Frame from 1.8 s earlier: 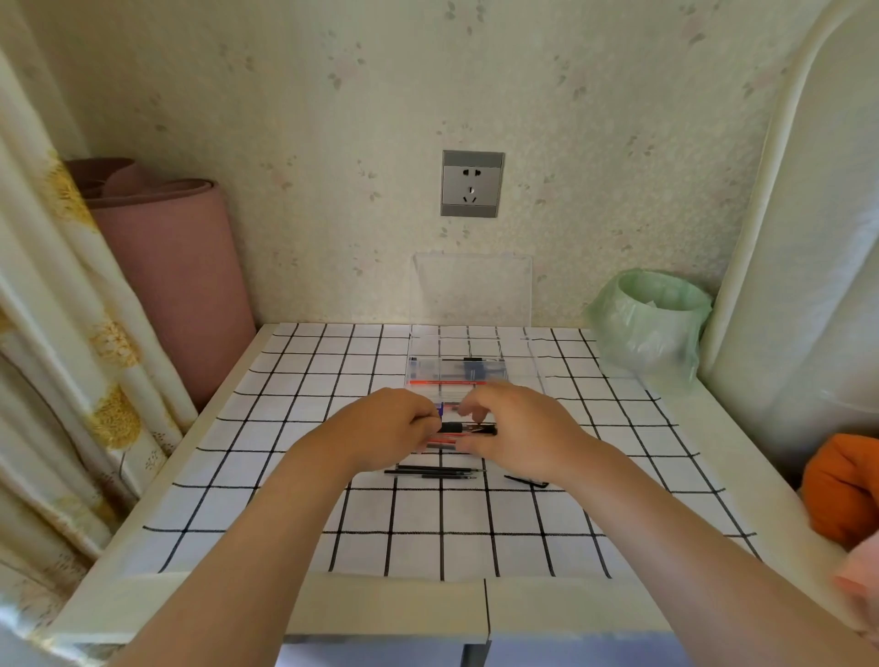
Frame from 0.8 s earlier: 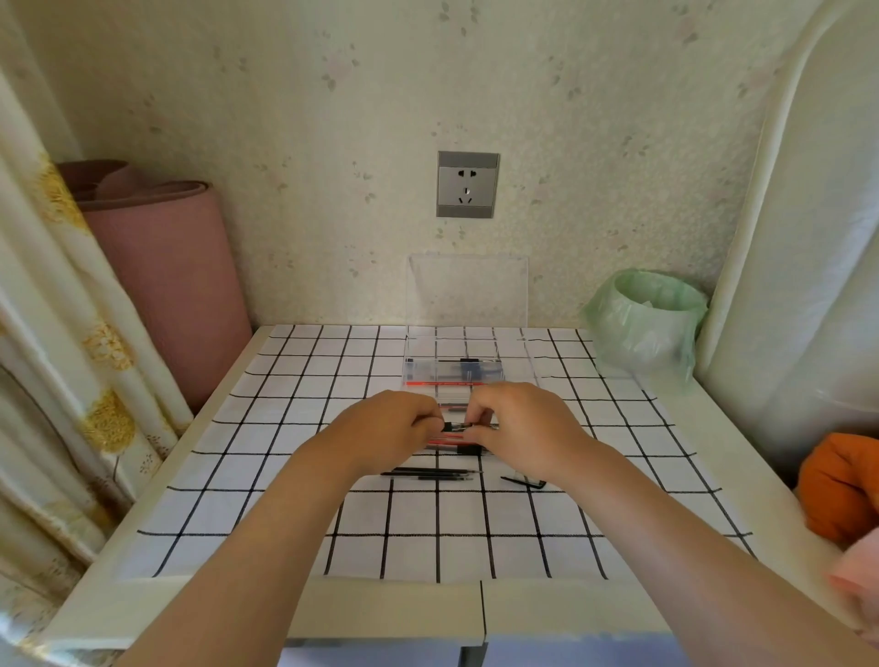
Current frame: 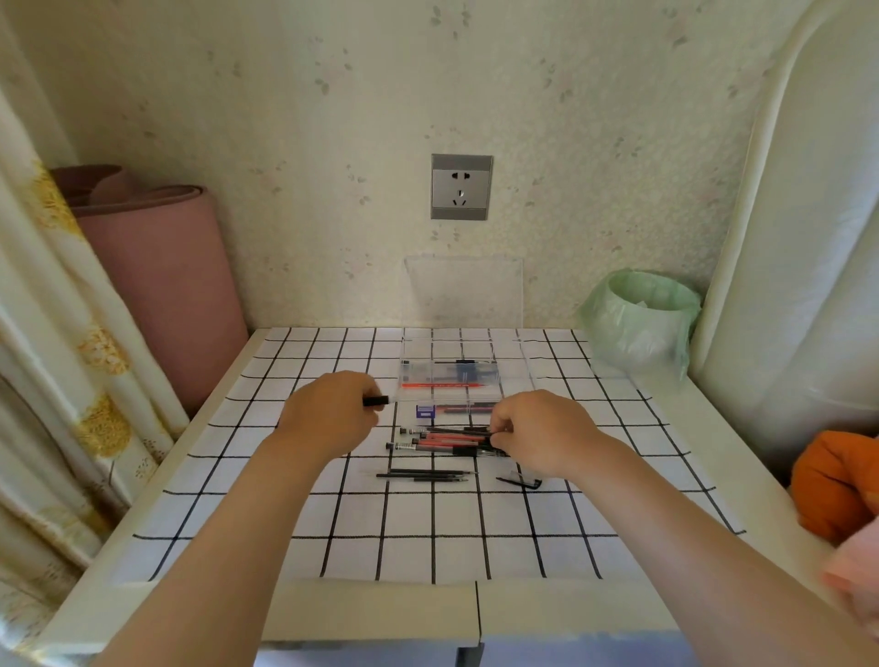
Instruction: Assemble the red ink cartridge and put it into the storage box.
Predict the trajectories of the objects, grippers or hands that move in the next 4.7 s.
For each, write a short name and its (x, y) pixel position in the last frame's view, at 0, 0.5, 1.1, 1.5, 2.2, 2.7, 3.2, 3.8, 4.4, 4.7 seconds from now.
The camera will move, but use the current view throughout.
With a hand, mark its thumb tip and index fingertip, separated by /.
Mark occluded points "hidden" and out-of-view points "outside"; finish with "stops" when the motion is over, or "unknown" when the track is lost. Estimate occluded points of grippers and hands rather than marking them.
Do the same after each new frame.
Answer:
clear pen with black grip: (372, 402) (419, 430) (422, 451) (430, 451) (406, 400) (410, 398) (410, 399) (411, 398) (409, 399) (407, 391)
left hand: (372, 407)/(381, 404) (429, 438)/(434, 437) (435, 460)/(435, 454) (442, 475)/(444, 453) (404, 398)/(416, 381) (403, 398)/(415, 381) (407, 397)/(416, 381) (408, 397)/(418, 382) (416, 396)/(418, 371) (416, 388)/(427, 390)
right hand: (493, 433)/(493, 439) (471, 441)/(470, 439) (529, 463)/(524, 454) (520, 455)/(516, 448) (485, 385)/(470, 392) (462, 385)/(456, 394) (464, 385)/(460, 394) (469, 382)/(462, 393) (472, 383)/(472, 394) (466, 364)/(450, 357)

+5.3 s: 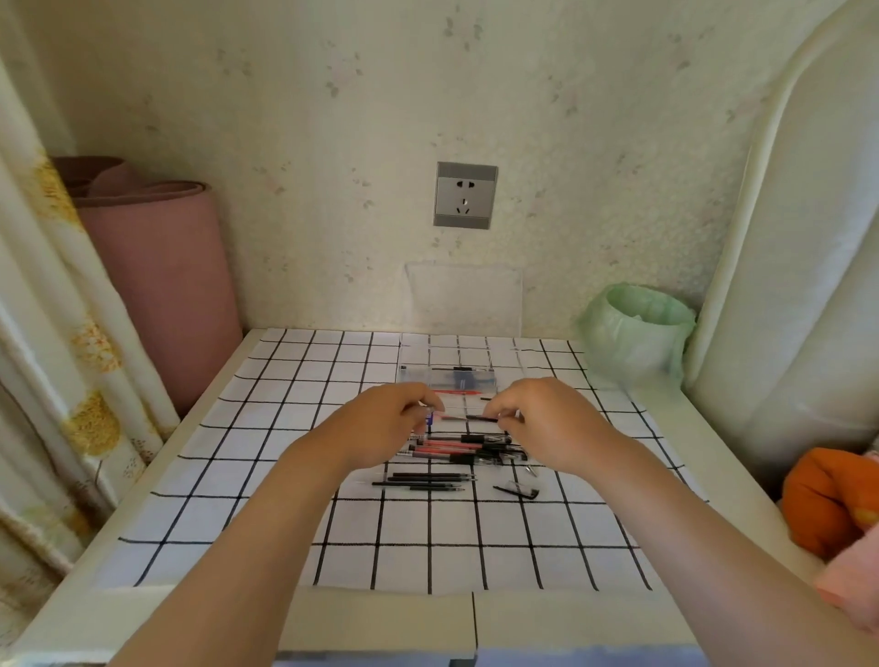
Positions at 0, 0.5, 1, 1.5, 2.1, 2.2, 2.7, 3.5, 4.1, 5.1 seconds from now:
clear pen with black grip: (419, 404) (424, 407) (417, 402) (423, 414) (425, 418) (425, 421) (438, 433) (448, 435) (450, 446) (458, 450)
left hand: (423, 402)/(444, 409) (433, 403)/(455, 405) (429, 398)/(453, 399) (440, 418)/(465, 412) (440, 423)/(460, 400) (432, 421)/(460, 403) (441, 430)/(467, 430) (457, 441)/(471, 433) (449, 449)/(456, 455) (458, 455)/(465, 460)
right hand: (501, 415)/(480, 411) (513, 409)/(492, 409) (509, 405)/(488, 404) (485, 417)/(465, 409) (490, 422)/(472, 401) (505, 426)/(495, 422) (522, 473)/(529, 463) (474, 437)/(470, 432) (459, 443)/(463, 453) (465, 464)/(469, 450)

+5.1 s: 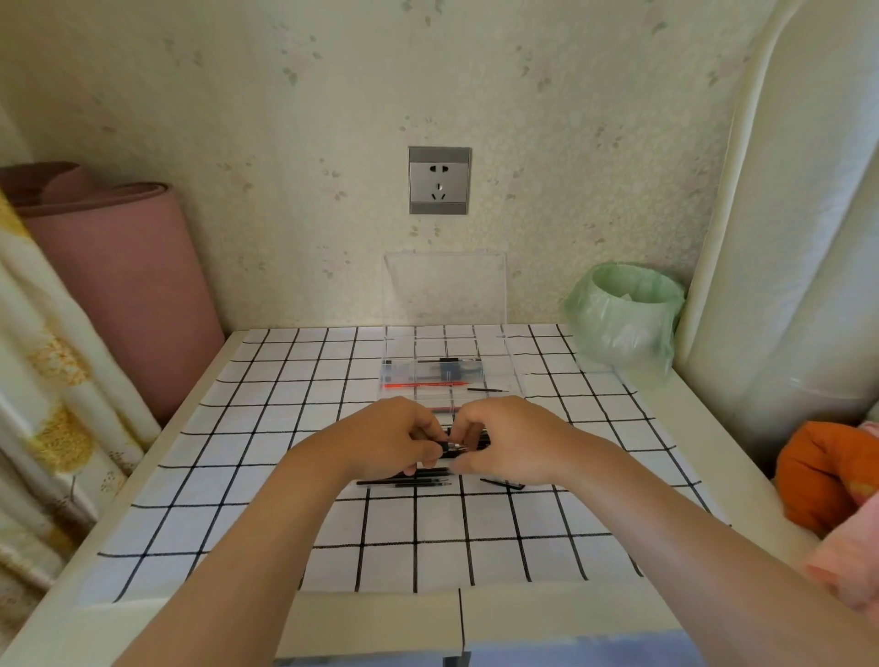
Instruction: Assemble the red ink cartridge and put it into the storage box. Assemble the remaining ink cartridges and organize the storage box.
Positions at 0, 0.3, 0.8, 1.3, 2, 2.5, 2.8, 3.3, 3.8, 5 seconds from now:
clear pen with black grip: (441, 444) (441, 443) (445, 439) (436, 446) (446, 442) (441, 426) (433, 422) (432, 340) (417, 361) (443, 358)
clear pen cap with black clip: (503, 483) (503, 483) (503, 483) (496, 482) (469, 441) (460, 426) (467, 391) (478, 343) hidden hidden
left hand: (441, 449)/(448, 455) (440, 445)/(448, 451) (444, 444)/(452, 447) (437, 450)/(446, 448) (446, 446)/(453, 445) (438, 428)/(447, 435) (430, 427)/(450, 414) (390, 377)/(380, 334) (397, 398)/(387, 374) (455, 452)/(456, 437)
right hand: (448, 459)/(453, 443) (447, 448)/(452, 444) (453, 443)/(454, 437) (493, 489)/(498, 470) (467, 453)/(462, 439) (455, 426)/(449, 423) (447, 426)/(445, 435) (468, 340)/(466, 339) (466, 350)/(458, 350) (464, 447)/(458, 438)

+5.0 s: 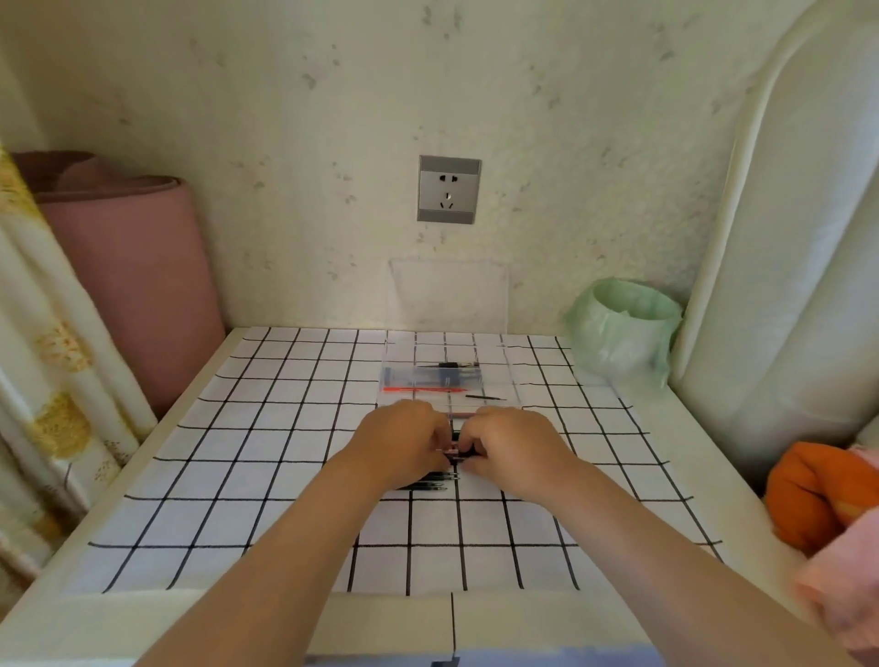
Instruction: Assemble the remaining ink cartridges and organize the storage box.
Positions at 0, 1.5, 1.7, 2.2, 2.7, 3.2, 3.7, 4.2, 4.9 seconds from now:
clear pen with black grip: (452, 452) (442, 437) (439, 442) (448, 450) (446, 439) (439, 436) hidden hidden (333, 399)
clear pen cap with black clip: hidden hidden (464, 446) (482, 467) (489, 474) stops
left hand: (452, 457)/(453, 442) (444, 441)/(444, 451) (438, 442)/(439, 447) (450, 448)/(454, 450) (454, 436)/(459, 450) (460, 439)/(457, 454) (453, 428)/(437, 458) (447, 434)/(450, 451) (400, 412)/(402, 399)
right hand: (461, 453)/(455, 443) (446, 440)/(452, 446) (479, 455)/(467, 456) (479, 462)/(471, 440) (460, 451)/(467, 435) (449, 451)/(457, 436) (449, 444)/(444, 444) (451, 437)/(452, 438) (481, 429)/(475, 438)

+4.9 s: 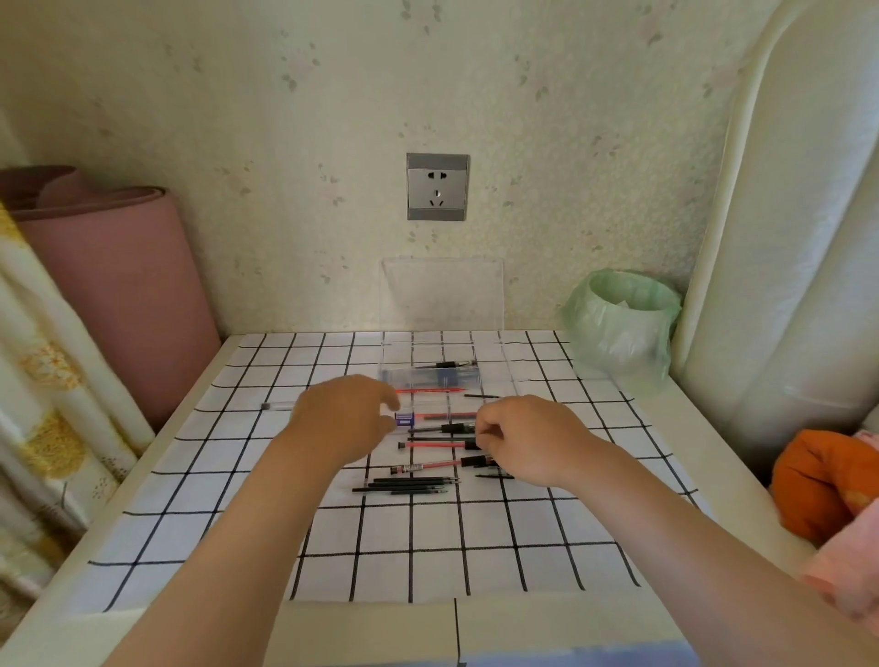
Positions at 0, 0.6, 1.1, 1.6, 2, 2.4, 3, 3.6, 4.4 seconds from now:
clear pen with black grip: (330, 406) (353, 438) (357, 449) (356, 441) (358, 435) (374, 437) (373, 444) (380, 440) (435, 429)
ink refill with black end: (479, 396) (479, 396) (479, 396) (479, 396) (479, 396) (466, 393) (443, 380) (488, 425) (484, 431)
left hand: (398, 416)/(400, 403) (423, 463)/(429, 459) (433, 497)/(433, 472) (435, 468)/(432, 449) (425, 428)/(427, 411) (434, 424)/(437, 428) (439, 428)/(440, 434) (448, 420)/(449, 427) (451, 415)/(457, 432)
right hand: (479, 430)/(474, 439) (483, 442)/(482, 446) (484, 481)/(479, 469) (476, 487)/(472, 469) (492, 381)/(479, 384) (482, 385)/(476, 391) (466, 383)/(458, 382) (514, 424)/(504, 423) (519, 426)/(506, 426)

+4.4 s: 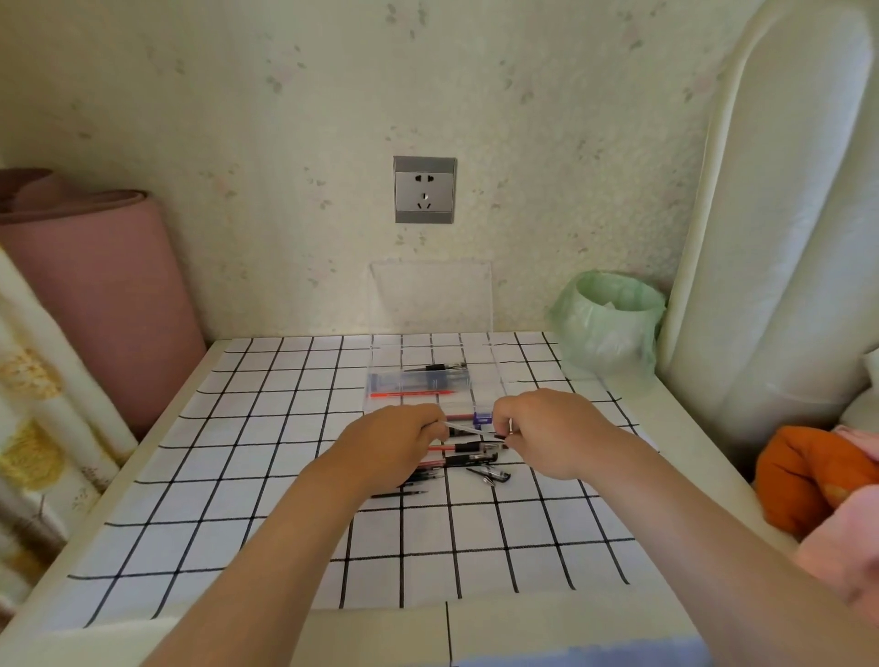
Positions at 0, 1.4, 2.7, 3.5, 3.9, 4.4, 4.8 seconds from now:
clear pen with black grip: (424, 432) (436, 444) stops
left hand: (441, 418)/(447, 435) (451, 446)/(459, 447) stops
right hand: (508, 427)/(496, 428) (480, 484)/(476, 477) (449, 440)/(458, 454) (453, 443)/(463, 452) (455, 440)/(459, 447) (453, 446)/(455, 442) (455, 447)/(456, 442)

